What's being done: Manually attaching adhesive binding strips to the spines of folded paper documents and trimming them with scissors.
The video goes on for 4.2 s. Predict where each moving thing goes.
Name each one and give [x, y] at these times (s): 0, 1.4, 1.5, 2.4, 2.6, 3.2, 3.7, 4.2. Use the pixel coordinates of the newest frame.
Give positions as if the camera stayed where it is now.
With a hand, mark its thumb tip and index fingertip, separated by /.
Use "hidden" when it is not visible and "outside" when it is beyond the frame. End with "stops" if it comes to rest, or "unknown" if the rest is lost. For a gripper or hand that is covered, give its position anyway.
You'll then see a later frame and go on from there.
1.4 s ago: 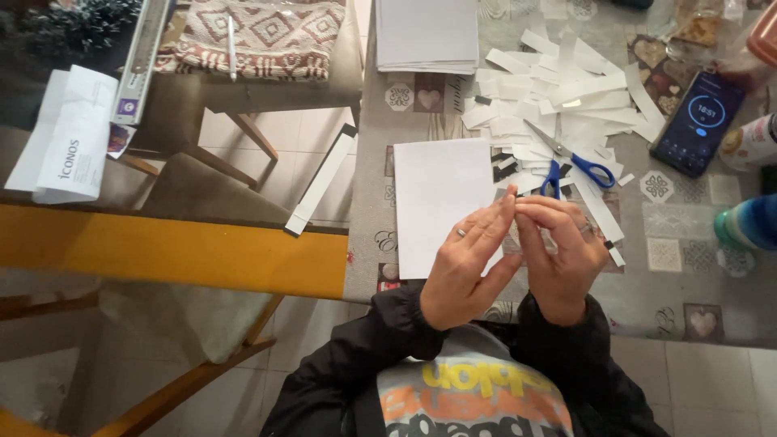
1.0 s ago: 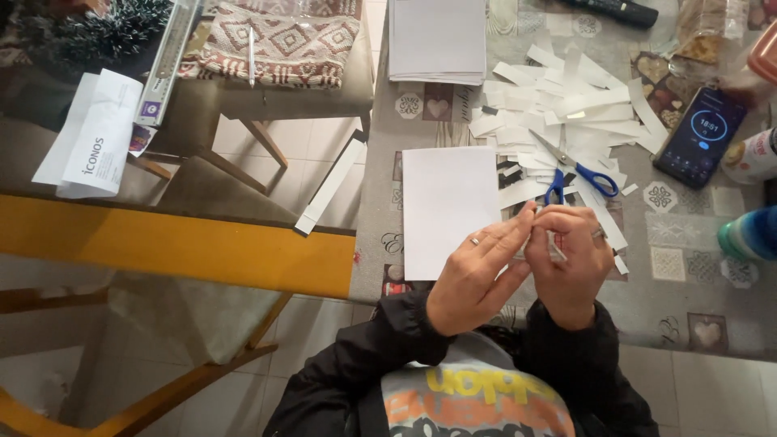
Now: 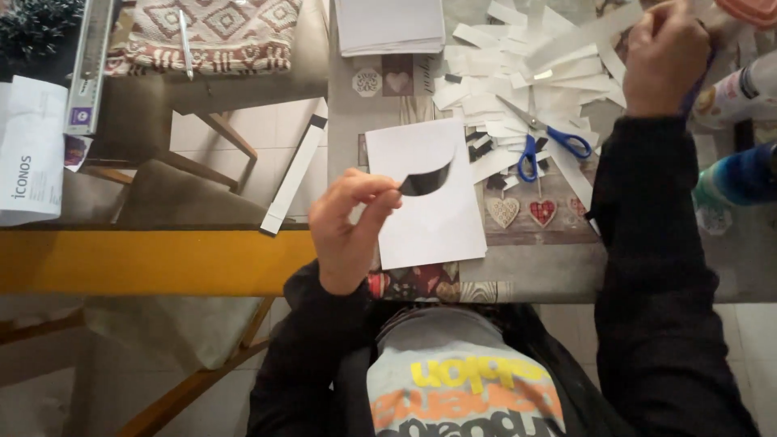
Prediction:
black adhesive binding strip: [427, 181] [415, 165] [426, 160] [417, 166] stops
left hand: [396, 193]/[394, 192] [366, 151]/[374, 146] [365, 150]/[370, 146] [372, 156]/[374, 164] [373, 158]/[374, 165] [374, 158]/[375, 158] [375, 160]/[373, 165] [375, 160]/[373, 166]
right hand: [648, 15]/[644, 19] [475, 149]/[461, 156] [475, 142]/[472, 154] [462, 158]/[477, 164] stops

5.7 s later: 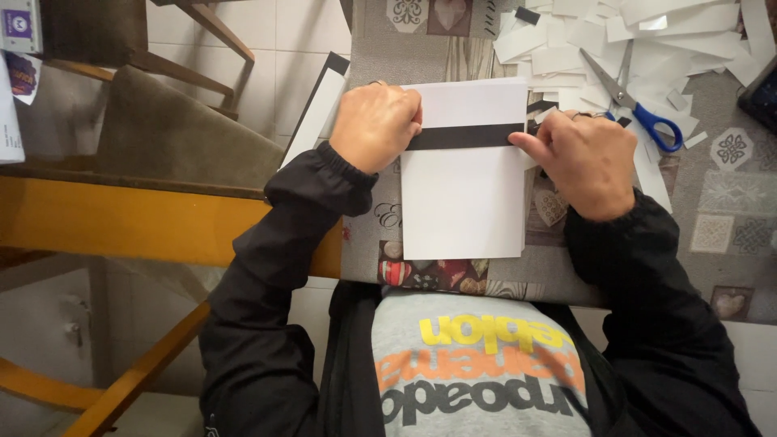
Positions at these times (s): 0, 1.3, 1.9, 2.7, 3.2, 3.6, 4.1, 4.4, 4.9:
black adhesive binding strip: [464, 136] [460, 132] [461, 135] [457, 151] hidden hidden hidden hidden hidden
folded white paper document: [464, 170] [464, 170] [464, 170] [458, 166] outside outside outside stops
left hand: [409, 118]/[406, 129] [442, 188]/[448, 148] [434, 194]/[407, 136] [359, 195]/[347, 150] [324, 179]/[320, 148] [282, 167]/[279, 143] [269, 152]/[246, 120] [310, 147]/[289, 108] [329, 147]/[299, 106]
right hand: [512, 137]/[553, 148] [440, 198]/[449, 141] [441, 254]/[465, 174] [536, 219]/[504, 207] outside outside [342, 90]/[332, 61] [351, 81]/[351, 68] [329, 79]/[331, 66]

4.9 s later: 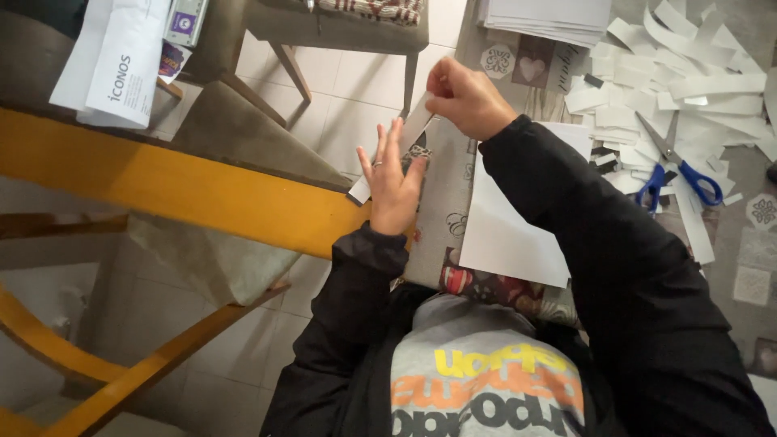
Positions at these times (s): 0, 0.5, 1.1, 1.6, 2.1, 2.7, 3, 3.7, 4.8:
black adhesive binding strip: [410, 131] [552, 167] [564, 175] [554, 172] [543, 170] [539, 168] [540, 168] [550, 166] [654, 162]
left hand: [423, 157]/[402, 122] [451, 173]/[445, 147] [522, 278]/[551, 245] [531, 269]/[548, 236] [535, 271]/[547, 237] [530, 253]/[544, 235] [514, 247]/[538, 222] [510, 254]/[527, 187] [614, 158]/[606, 154]
right hand: [431, 105]/[436, 95] [610, 164]/[598, 154] [608, 189]/[600, 172] [601, 188]/[593, 172] [593, 185]/[585, 169] [588, 185]/[579, 166] [588, 184]/[578, 166] [593, 181]/[602, 144] [672, 218]/[720, 185]

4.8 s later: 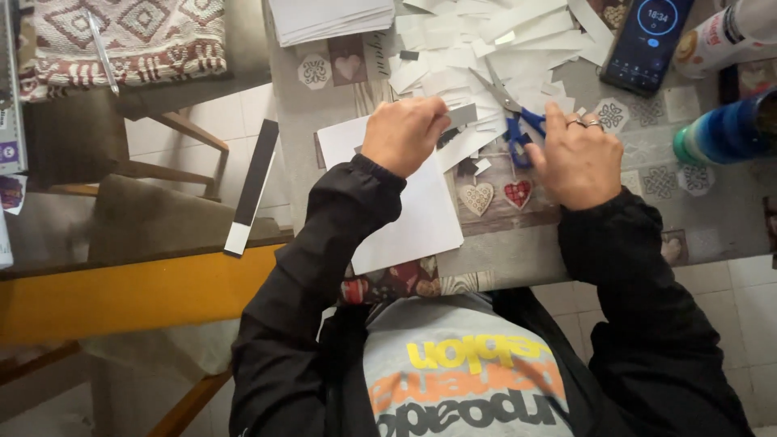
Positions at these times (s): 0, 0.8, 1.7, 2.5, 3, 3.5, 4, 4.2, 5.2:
black adhesive binding strip: [459, 118] [484, 98] [503, 101] [511, 96] [492, 98] [483, 136] [483, 192] [480, 194] [470, 192]
blue-handled scissors: [510, 107] [562, 129] [517, 143] [524, 141] [542, 108] [527, 109] stops
left hand: [446, 121]/[439, 119] [468, 98]/[462, 102] [496, 98]/[492, 99] [504, 87]/[488, 101] [484, 97]/[476, 104] [479, 137]/[479, 134] [480, 212]/[486, 183] [467, 211]/[476, 181] [465, 230]/[468, 181]
right hand: [531, 152]/[554, 107] [537, 162]/[563, 137] [494, 182]/[496, 169] [504, 174]/[507, 173] [527, 163]/[545, 131] [517, 145]/[523, 117] [494, 176]/[496, 176] [485, 180]/[492, 176] [473, 186]/[473, 184]

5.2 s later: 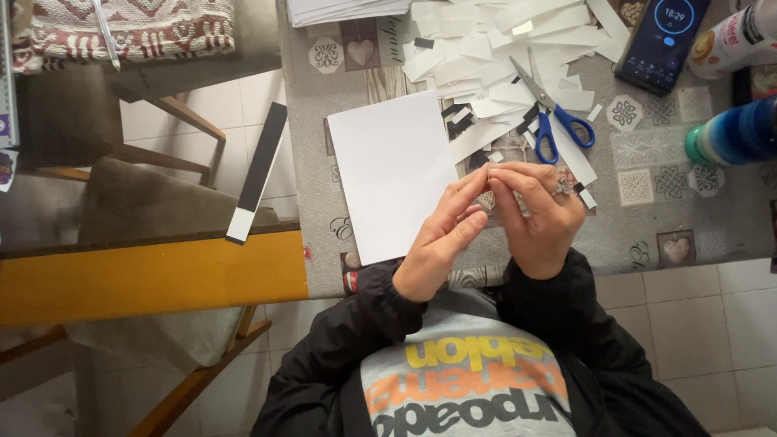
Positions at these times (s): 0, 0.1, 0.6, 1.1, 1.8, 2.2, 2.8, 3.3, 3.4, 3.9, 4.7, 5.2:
black adhesive binding strip: [488, 178] [488, 178] [490, 178] [492, 177] [502, 187] [486, 202] [435, 229] [415, 208] [390, 200] [377, 148] [381, 129] [385, 146]
white strip backing paper: hidden hidden hidden hidden hidden [500, 199] [539, 24] hidden hidden hidden hidden hidden
left hand: [482, 217]/[486, 168] [482, 217]/[485, 167] [485, 219]/[488, 165] [487, 222]/[490, 166] [495, 224]/[500, 171] [480, 210]/[484, 200] [410, 222]/[419, 221] [356, 207]/[371, 199] [349, 199]/[364, 193] [341, 163]/[354, 148] [329, 136]/[336, 120] [339, 143]/[335, 151]
right hand: [491, 172]/[492, 170] [490, 172]/[492, 169] [492, 172]/[495, 170] [496, 172]/[500, 170] [509, 175]/[510, 181] [517, 182]/[518, 190] [549, 62]/[551, 30] [448, 176]/[416, 174] [449, 166]/[416, 161] [440, 132]/[420, 140] [433, 127]/[424, 132] [433, 133]/[430, 126]

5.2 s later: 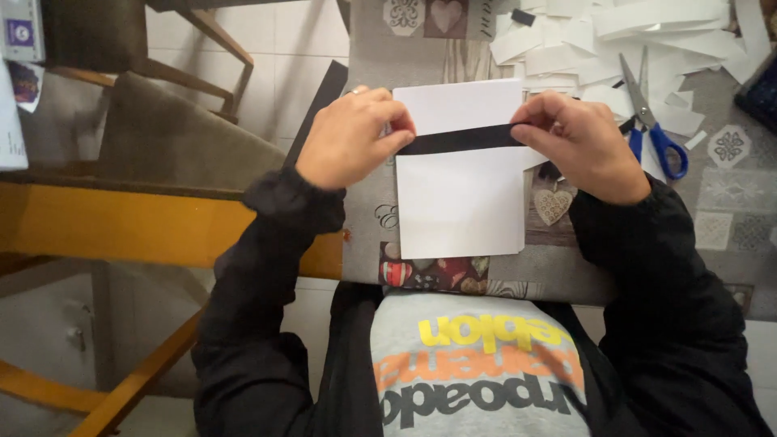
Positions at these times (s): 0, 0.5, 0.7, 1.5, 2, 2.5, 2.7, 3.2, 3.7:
left hand: [408, 127]/[402, 135] [407, 125]/[405, 120] [407, 128]/[405, 129] [403, 123]/[404, 132] [403, 122]/[404, 129] [402, 122]/[403, 130] [403, 122]/[404, 130] [411, 139]/[384, 117] [426, 185]/[425, 146]
right hand: [515, 135]/[514, 125] [513, 130]/[511, 130] [512, 126]/[512, 123] [505, 120]/[515, 130] [504, 119]/[516, 128] [504, 120]/[515, 128] [505, 120]/[517, 130] [494, 131]/[537, 117] [459, 192]/[472, 139]

